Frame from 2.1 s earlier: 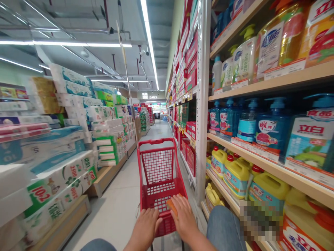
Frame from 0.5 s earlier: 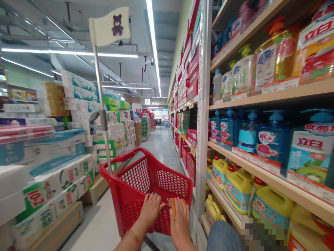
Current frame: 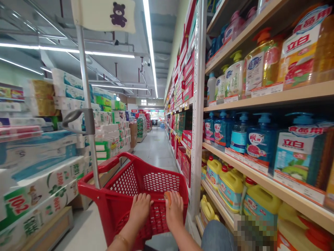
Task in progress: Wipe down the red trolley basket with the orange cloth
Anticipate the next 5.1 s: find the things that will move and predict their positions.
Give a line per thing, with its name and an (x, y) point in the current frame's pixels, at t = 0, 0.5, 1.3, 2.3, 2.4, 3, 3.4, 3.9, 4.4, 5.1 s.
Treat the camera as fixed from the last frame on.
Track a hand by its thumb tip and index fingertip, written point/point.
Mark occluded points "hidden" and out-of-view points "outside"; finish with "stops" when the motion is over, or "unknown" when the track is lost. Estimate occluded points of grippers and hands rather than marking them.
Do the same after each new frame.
red shopping trolley: (138, 199) (131, 206) (135, 209) (147, 197) (148, 195) (150, 192) (145, 197) (142, 192) (143, 194) (149, 192)
orange cloth: (168, 197) (162, 195) (164, 189) (156, 186) (163, 191) (173, 186) (172, 194) (155, 191) (156, 185) (164, 173)
left hand: (151, 200)/(150, 200) (150, 199)/(146, 204) (117, 206)/(107, 191) (144, 203)/(134, 208) (147, 203)/(138, 208) (157, 198)/(151, 204) (161, 200)/(160, 195) (147, 182)/(142, 185) (142, 182)/(137, 185) (143, 185)/(138, 193)
right hand: (168, 200)/(170, 192) (163, 198)/(165, 189) (164, 193)/(165, 184) (159, 190)/(157, 182) (161, 192)/(158, 183) (171, 190)/(172, 179) (172, 198)/(169, 185) (156, 195)/(156, 181) (156, 190)/(158, 177) (164, 176)/(164, 168)

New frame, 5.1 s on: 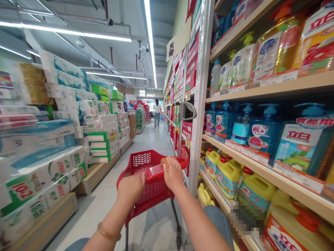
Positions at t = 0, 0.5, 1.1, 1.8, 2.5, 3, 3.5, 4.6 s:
red shopping trolley: (150, 181) (150, 183) (146, 183) (142, 186) (138, 187) (144, 184) (149, 180) (154, 182)
orange cloth: (165, 163) (154, 169) (164, 170) (159, 177) (164, 171) (154, 178) (149, 188) (164, 191)
left hand: (145, 175)/(140, 182) (152, 180)/(150, 185) (148, 179)/(152, 179) (146, 179)/(148, 179) (143, 184)/(140, 183) (140, 190)/(137, 195) (142, 202)/(139, 207) (144, 206)/(139, 210)
right hand: (165, 166)/(166, 159) (156, 171)/(155, 163) (164, 174)/(161, 167) (161, 178)/(162, 167) (163, 173)/(164, 165) (154, 181)/(154, 172) (151, 190)/(151, 180) (165, 199)/(163, 186)

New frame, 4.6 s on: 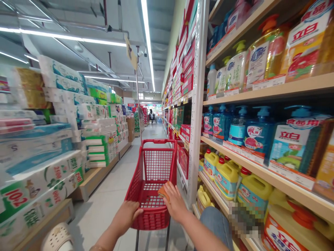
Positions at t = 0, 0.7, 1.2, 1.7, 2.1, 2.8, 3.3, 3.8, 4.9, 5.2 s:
red shopping trolley: (154, 183) (153, 182) (154, 182) (154, 181) (149, 181) (136, 191) (133, 197) (137, 196) (148, 190) (150, 186)
orange cloth: (163, 192) (164, 202) (167, 199) (171, 193) (173, 194) (161, 189) (157, 186) (154, 184) (157, 177) (166, 176)
left hand: (144, 207)/(139, 212) (151, 211)/(147, 213) (155, 211)/(152, 212) (160, 210)/(156, 202) (156, 193)/(154, 190) (154, 189)/(148, 190) (151, 189)/(146, 193) (150, 188)/(147, 192) (127, 187)/(123, 202) (139, 189)/(139, 197)
right hand: (164, 199)/(162, 187) (163, 206)/(164, 190) (165, 203)/(165, 191) (171, 196)/(171, 186) (174, 197)/(173, 188) (163, 193)/(164, 181) (158, 190)/(160, 179) (154, 187)/(154, 178) (159, 179)/(157, 174) (166, 180)/(162, 174)

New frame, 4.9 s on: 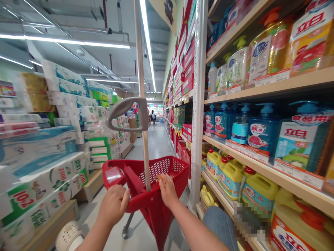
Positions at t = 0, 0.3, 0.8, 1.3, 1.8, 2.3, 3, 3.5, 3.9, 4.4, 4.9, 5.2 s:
red shopping trolley: (150, 192) (152, 188) (150, 186) (149, 185) (152, 184) (156, 185) (153, 184) (152, 184) (148, 185) (147, 184) (145, 183) (148, 184)
orange cloth: (159, 178) (168, 177) (178, 186) (164, 181) (170, 174) (171, 165) (164, 166) (170, 164) (169, 168) (169, 169) (163, 171) (161, 174)
left hand: (129, 189)/(125, 204) (141, 191)/(141, 199) (156, 188)/(157, 195) (141, 172)/(141, 175) (139, 177)/(136, 183) (150, 177)/(143, 185) (143, 179)/(145, 188) (147, 176)/(151, 180) (152, 173)/(151, 181) (152, 175)/(152, 180) (146, 182)/(143, 186) (135, 194)/(131, 200)
right hand: (161, 180)/(159, 175) (168, 181)/(164, 175) (173, 191)/(178, 177) (164, 183)/(164, 173) (168, 179)/(170, 168) (171, 168)/(173, 160) (164, 170)/(163, 162) (168, 168)/(167, 161) (168, 171)/(167, 165) (167, 171)/(169, 164) (161, 174)/(164, 166) (160, 176)/(160, 169)

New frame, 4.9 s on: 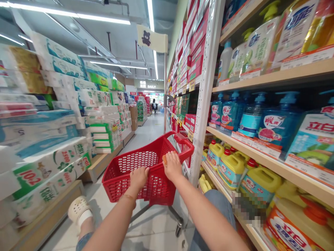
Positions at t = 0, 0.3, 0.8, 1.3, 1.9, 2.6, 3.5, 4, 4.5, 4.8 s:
red shopping trolley: (147, 171) (150, 171) (152, 169) (153, 168) (155, 169) (151, 167) (143, 170) (135, 175) (136, 179) (143, 179)
orange cloth: (165, 160) (163, 163) (156, 169) (153, 182) (169, 186) (169, 180) (174, 176) (172, 171) (160, 170) (163, 168)
left hand: (148, 170)/(145, 173) (137, 180)/(133, 185) (143, 189)/(138, 197) (149, 197)/(146, 200) (152, 195)/(149, 198) (162, 194)/(159, 195) (156, 174)/(154, 176) (148, 174)/(142, 176) (147, 175)/(143, 178) (132, 173)/(124, 163)
right hand: (164, 163)/(166, 155) (162, 165)/(163, 158) (154, 173)/(155, 166) (154, 183)/(154, 174) (171, 190)/(168, 180) (170, 184)/(170, 175) (174, 178)/(175, 171) (171, 173)/(174, 167) (160, 172)/(162, 165) (163, 170)/(163, 164)

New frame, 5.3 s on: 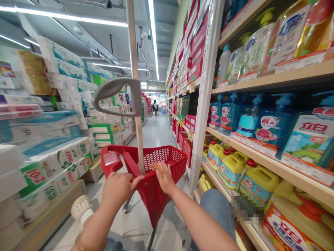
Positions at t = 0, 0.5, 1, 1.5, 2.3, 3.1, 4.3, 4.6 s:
red shopping trolley: (148, 176) (149, 172) (145, 171) (146, 171) (154, 174) (152, 172) (147, 176) (149, 176)
orange cloth: (157, 168) (165, 164) (170, 170) (155, 167) (162, 155) (165, 162) (165, 165) (154, 175)
left hand: (140, 178)/(130, 185) (146, 174)/(142, 183) (162, 171)/(160, 178) (151, 161)/(148, 164) (146, 167)/(141, 175) (149, 167)/(153, 169) (143, 176)/(140, 182) (143, 183)/(140, 186)
right hand: (157, 172)/(155, 164) (164, 168)/(161, 161) (168, 175)/(172, 161) (155, 171)/(157, 158) (161, 159)/(163, 151) (164, 163)/(164, 158) (165, 168)/(166, 159) (155, 177)/(155, 167)

